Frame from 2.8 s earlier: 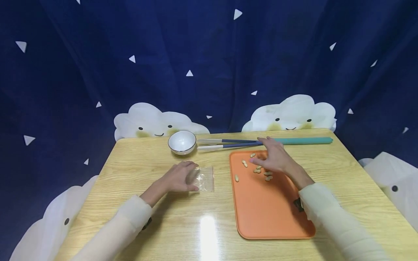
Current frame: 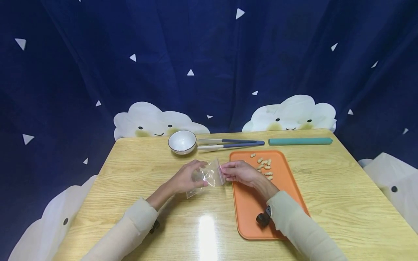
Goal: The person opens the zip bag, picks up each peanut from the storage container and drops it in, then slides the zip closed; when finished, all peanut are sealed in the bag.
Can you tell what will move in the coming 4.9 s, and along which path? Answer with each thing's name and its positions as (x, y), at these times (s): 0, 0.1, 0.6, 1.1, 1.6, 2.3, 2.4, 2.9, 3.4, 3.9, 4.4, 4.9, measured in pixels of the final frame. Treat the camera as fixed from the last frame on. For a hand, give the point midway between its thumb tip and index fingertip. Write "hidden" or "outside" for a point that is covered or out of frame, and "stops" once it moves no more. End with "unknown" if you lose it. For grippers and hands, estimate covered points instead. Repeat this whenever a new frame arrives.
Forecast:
clear plastic zip bag: (206, 177) (206, 177) (208, 179) (209, 181) (209, 183) (211, 183) (211, 183) (211, 185) (213, 185) (217, 179) (216, 177) (213, 176)
left hand: (210, 173) (210, 174) (212, 167) (220, 172) (219, 175) (217, 172) (216, 171) (219, 173) (218, 175) (222, 181) (226, 172) (224, 173)
right hand: (222, 170) (222, 171) (222, 171) (221, 171) (222, 173) (225, 172) (225, 172) (223, 175) (225, 178) (227, 178) (227, 177) (231, 168)

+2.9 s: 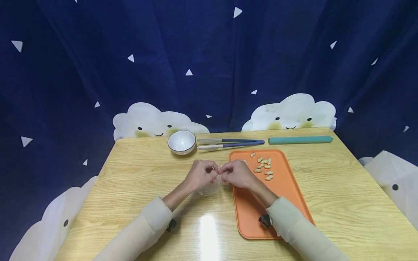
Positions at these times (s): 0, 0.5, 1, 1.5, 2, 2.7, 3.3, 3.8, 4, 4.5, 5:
clear plastic zip bag: (210, 185) (213, 185) (216, 179) (216, 177) (213, 176) stops
peanut in shell: (237, 178) (237, 178) (237, 178) (237, 178) (237, 178) (237, 178) (237, 178) (238, 172) (236, 168) (223, 163) hidden
left hand: (218, 173) (217, 175) (222, 181) (225, 172) (224, 173) (220, 171) stops
right hand: (223, 175) (225, 178) (227, 178) (227, 177) (231, 168) (239, 173) (238, 176) (240, 170) (238, 167) (227, 163) (229, 162)

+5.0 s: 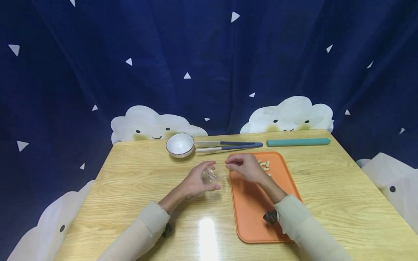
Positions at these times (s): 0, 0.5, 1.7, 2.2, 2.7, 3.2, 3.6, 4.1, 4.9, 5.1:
peanut in shell: hidden (243, 166) (242, 163) (233, 162) (220, 167) hidden hidden hidden hidden hidden
right hand: (227, 165) (246, 159) (245, 166) (236, 163) (224, 167) (223, 169) (236, 163) (249, 154) stops

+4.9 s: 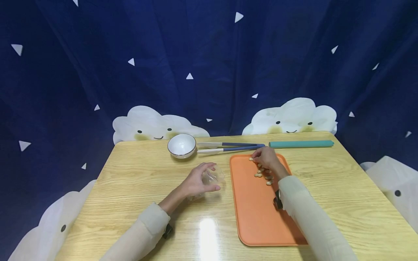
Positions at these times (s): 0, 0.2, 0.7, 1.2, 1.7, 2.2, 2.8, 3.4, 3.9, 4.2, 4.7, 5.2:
peanut in shell: (251, 159) (249, 159) (239, 158) (220, 167) hidden hidden hidden hidden hidden hidden hidden hidden
peanut in shell: (260, 165) (260, 165) (260, 165) (260, 165) (260, 165) (260, 165) (260, 165) (259, 164) (258, 162) (259, 164) (258, 166) (248, 162)
right hand: (254, 158) (252, 158) (241, 158) (224, 167) (220, 172) (242, 164) (260, 160) (260, 161) (260, 162) (260, 162) (258, 165) (250, 161)

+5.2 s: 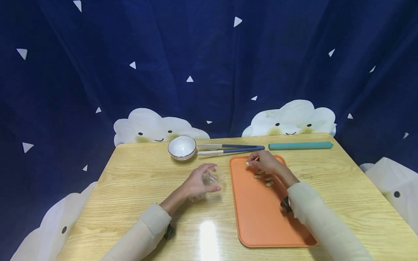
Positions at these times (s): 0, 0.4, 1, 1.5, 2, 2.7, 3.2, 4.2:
peanut in shell: (248, 163) (232, 162) hidden hidden hidden hidden hidden hidden
peanut in shell: (269, 167) (269, 167) (269, 167) (269, 167) (269, 167) (269, 167) (269, 167) (230, 169)
right hand: (250, 163) (235, 162) (221, 172) (240, 166) (263, 162) (270, 166) (272, 166) (234, 168)

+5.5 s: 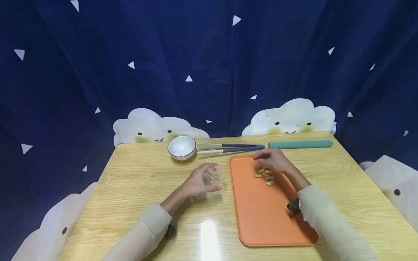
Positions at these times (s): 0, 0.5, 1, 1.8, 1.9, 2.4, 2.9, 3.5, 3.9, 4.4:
peanut in shell: (265, 166) (265, 166) (265, 166) (250, 161) (245, 161) (225, 168) hidden hidden hidden hidden
right hand: (255, 160) (267, 164) (268, 166) (253, 162) (248, 162) (229, 169) (225, 172) (248, 165) (260, 165) (262, 170)

